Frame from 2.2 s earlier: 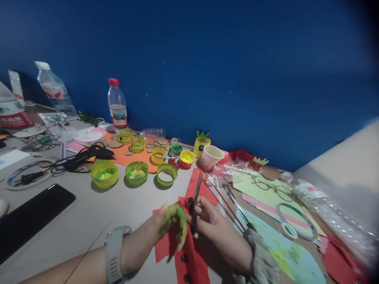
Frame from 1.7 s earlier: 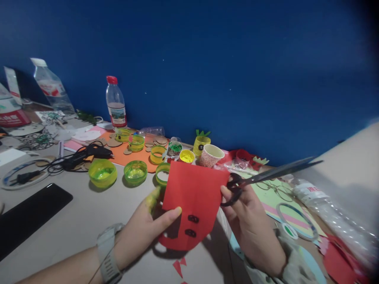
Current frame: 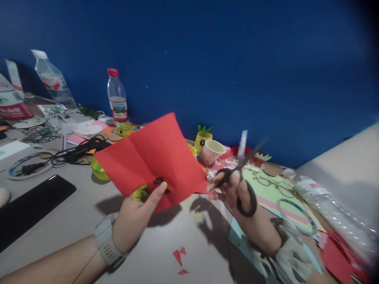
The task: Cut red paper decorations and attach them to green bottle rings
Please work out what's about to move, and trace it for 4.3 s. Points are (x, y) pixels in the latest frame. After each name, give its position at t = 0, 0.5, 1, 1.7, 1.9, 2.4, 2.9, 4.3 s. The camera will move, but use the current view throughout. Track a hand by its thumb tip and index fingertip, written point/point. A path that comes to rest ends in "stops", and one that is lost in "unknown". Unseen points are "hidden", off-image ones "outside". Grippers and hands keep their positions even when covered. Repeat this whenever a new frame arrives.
black-handled scissors: (241, 170) (190, 231) (190, 223) (189, 223) (188, 221) (186, 219) stops
large red paper sheet: (153, 162) (155, 166) (156, 180) (155, 183) (155, 182) (153, 179) (151, 179) (146, 174)
left hand: (165, 183)/(167, 187) (164, 181)/(166, 186) (169, 188)/(173, 206) (166, 189)/(169, 207) (166, 187)/(171, 205) (165, 186)/(176, 196) (162, 187)/(172, 194) (157, 184)/(164, 189)
right hand: (235, 176)/(215, 181) (189, 246)/(181, 248) (193, 235)/(184, 245) (183, 251)/(192, 245) (182, 242)/(194, 243) (185, 237)/(195, 245) (179, 238)/(195, 243) (178, 235)/(194, 243)

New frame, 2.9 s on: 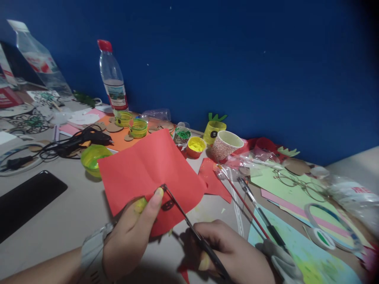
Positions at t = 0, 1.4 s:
large red paper sheet: (150, 178) (145, 172)
left hand: (164, 190)/(176, 197) (157, 185)/(167, 190)

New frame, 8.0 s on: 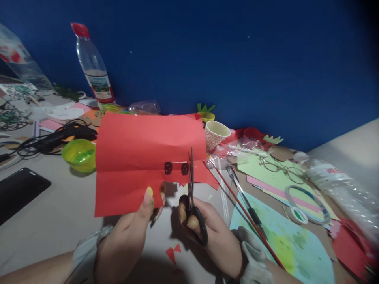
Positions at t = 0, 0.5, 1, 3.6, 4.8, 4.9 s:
black-handled scissors: (191, 199) (179, 222) (180, 217) (190, 207) (220, 174) (222, 175)
large red paper sheet: (147, 159) (149, 168) (151, 177) (163, 164) (166, 190) (168, 184)
small red paper piece with drawn eyes: (178, 171) (185, 177) (191, 182) hidden hidden hidden
right hand: (186, 219)/(184, 226) (180, 252)/(172, 241) (178, 247)/(173, 240) (183, 231)/(183, 233) (200, 180)/(191, 196) (199, 183)/(194, 196)

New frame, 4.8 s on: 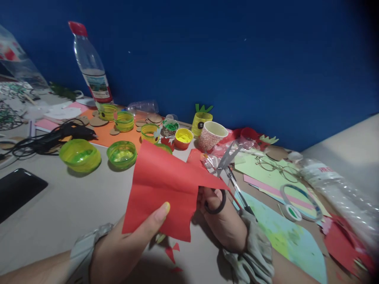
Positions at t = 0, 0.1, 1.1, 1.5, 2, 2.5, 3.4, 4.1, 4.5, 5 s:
black-handled scissors: (218, 174) (220, 174) (251, 171) (264, 170) (211, 188) (186, 211) (181, 218) (179, 214) stops
large red paper sheet: (166, 189) (167, 184) (170, 229) (171, 255) stops
small red paper piece with drawn eyes: hidden hidden hidden (226, 159) (175, 194) (163, 185) (158, 197) (156, 197) (151, 198) (153, 204)

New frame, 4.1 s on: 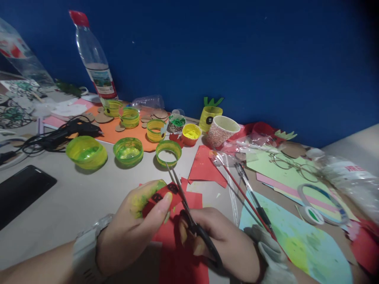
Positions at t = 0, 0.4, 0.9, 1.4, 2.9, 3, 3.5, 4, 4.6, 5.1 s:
small red paper piece with drawn eyes: (164, 197) (159, 198) (162, 204) stops
right hand: (192, 249)/(187, 250) (177, 247)/(187, 252) (193, 262)/(184, 254) (189, 258)/(186, 251) (189, 263)/(185, 253) (189, 264)/(185, 253) (188, 268)/(182, 254) (186, 266)/(182, 255) (193, 272)/(183, 257) (194, 272)/(183, 259)

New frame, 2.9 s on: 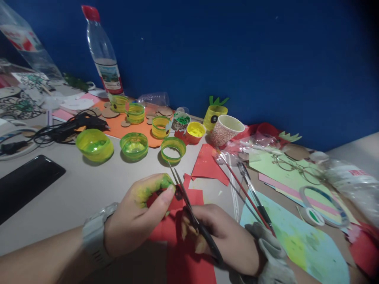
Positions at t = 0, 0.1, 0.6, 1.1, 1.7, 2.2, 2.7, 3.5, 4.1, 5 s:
right hand: (193, 250)/(188, 244) (194, 251)/(187, 244) (193, 254)/(185, 245) (191, 252)/(185, 246) (198, 257)/(186, 248) (199, 257)/(186, 249) (197, 252)/(186, 245) (193, 245)/(182, 247) (190, 249)/(185, 245) (192, 245)/(188, 241)

